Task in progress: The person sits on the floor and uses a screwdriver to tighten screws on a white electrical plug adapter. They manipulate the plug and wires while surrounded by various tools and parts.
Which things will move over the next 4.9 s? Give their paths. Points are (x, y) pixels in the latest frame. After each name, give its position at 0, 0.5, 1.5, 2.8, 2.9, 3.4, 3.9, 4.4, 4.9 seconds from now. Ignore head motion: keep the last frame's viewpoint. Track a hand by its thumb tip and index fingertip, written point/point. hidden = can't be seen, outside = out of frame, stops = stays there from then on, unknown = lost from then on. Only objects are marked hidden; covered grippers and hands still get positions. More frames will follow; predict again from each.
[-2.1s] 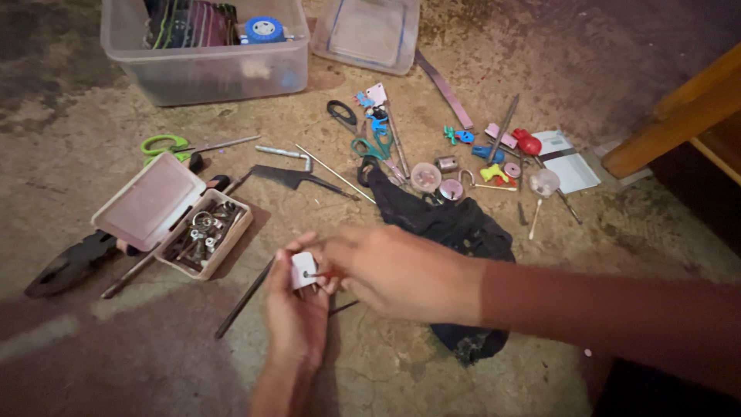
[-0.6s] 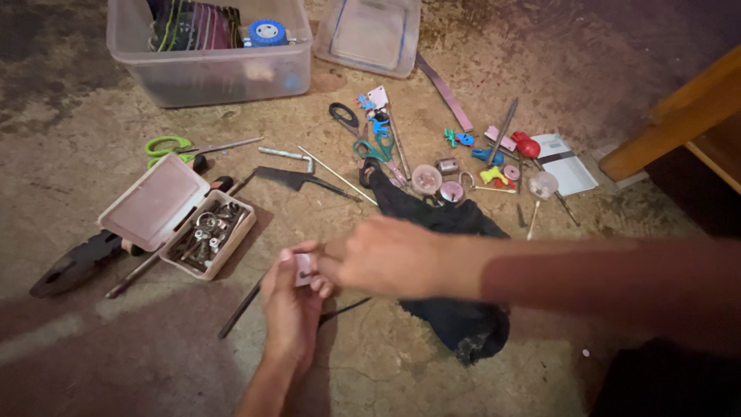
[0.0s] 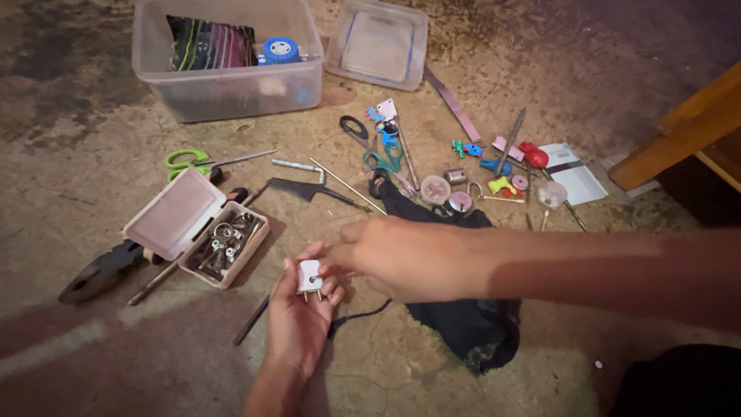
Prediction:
white electrical plug adapter: (309, 277) (305, 275) (330, 300) (329, 299) (331, 294) (341, 270) (336, 276) (330, 294) (317, 287)
red-handled screwdriver: (328, 275) (315, 271) (365, 270) (343, 279) (340, 274) (343, 260) (351, 275) (334, 285) (363, 302)
left hand: (285, 258)/(318, 245) (286, 262)/(311, 253) (300, 286)/(330, 240) (318, 313)/(318, 285) (318, 308)/(320, 281) (307, 297)/(297, 265) (312, 302)/(298, 266) (339, 309)/(327, 285) (325, 297)/(315, 279)
right hand: (362, 279)/(329, 267) (353, 276)/(343, 262) (344, 294)/(337, 288) (331, 322)/(336, 280) (330, 313)/(346, 276) (344, 281)/(351, 262) (340, 288)/(344, 271) (329, 310)/(335, 290) (379, 320)/(370, 300)

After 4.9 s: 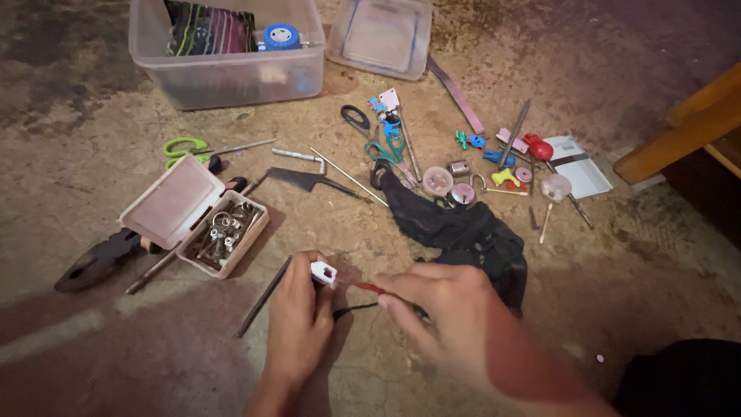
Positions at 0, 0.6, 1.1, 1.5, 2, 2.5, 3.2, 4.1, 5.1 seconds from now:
white electrical plug adapter: (323, 273) (331, 273) (330, 277) (342, 280) (341, 280) (297, 269) (306, 268) (305, 269) (310, 193)
red-handled screwdriver: (370, 287) (351, 277) (349, 276) (355, 283) (352, 282) (383, 266) (328, 273) hidden (345, 192)
left hand: (331, 283)/(321, 265) (329, 290)/(329, 267) (347, 290)/(330, 269) (345, 296)/(335, 271) (346, 299)/(333, 269) (319, 270)/(308, 258) (292, 257)/(319, 239) (279, 251)/(311, 247) (288, 168)/(322, 173)
right hand: (387, 305)/(377, 286) (371, 301)/(359, 281) (357, 266)/(362, 280) (370, 290)/(370, 277) (358, 282)/(367, 281) (393, 275)/(385, 261) (354, 296)/(332, 275) (353, 279)/(328, 264) (393, 239)/(351, 198)

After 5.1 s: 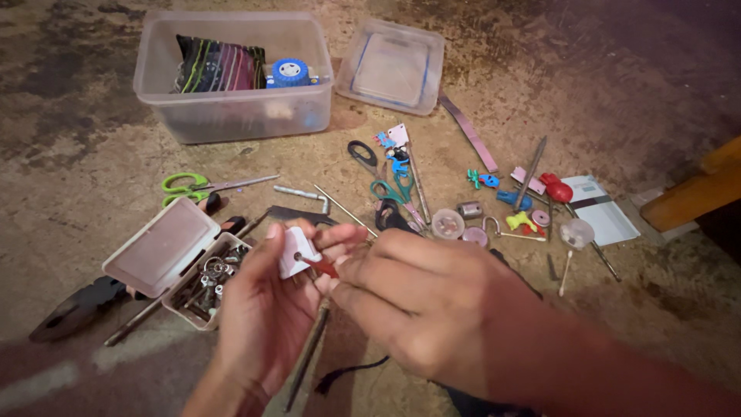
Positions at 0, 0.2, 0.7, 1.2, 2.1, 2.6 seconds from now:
white electrical plug adapter: (298, 253) (296, 250) (303, 242) (308, 261) (309, 282) (316, 280)
red-handled screwdriver: (326, 270) (322, 268) (317, 264) (321, 267) (326, 282) (329, 285)
left hand: (275, 225)/(312, 231) (272, 223)/(309, 230) (282, 213)/(318, 226) (293, 240)/(315, 243) (292, 263)/(314, 266) (298, 261)/(320, 264)
right hand: (379, 326)/(332, 279) (379, 331)/(335, 285) (368, 309)/(335, 283) (358, 304)/(346, 279) (354, 286)/(354, 279) (346, 284)/(359, 279)

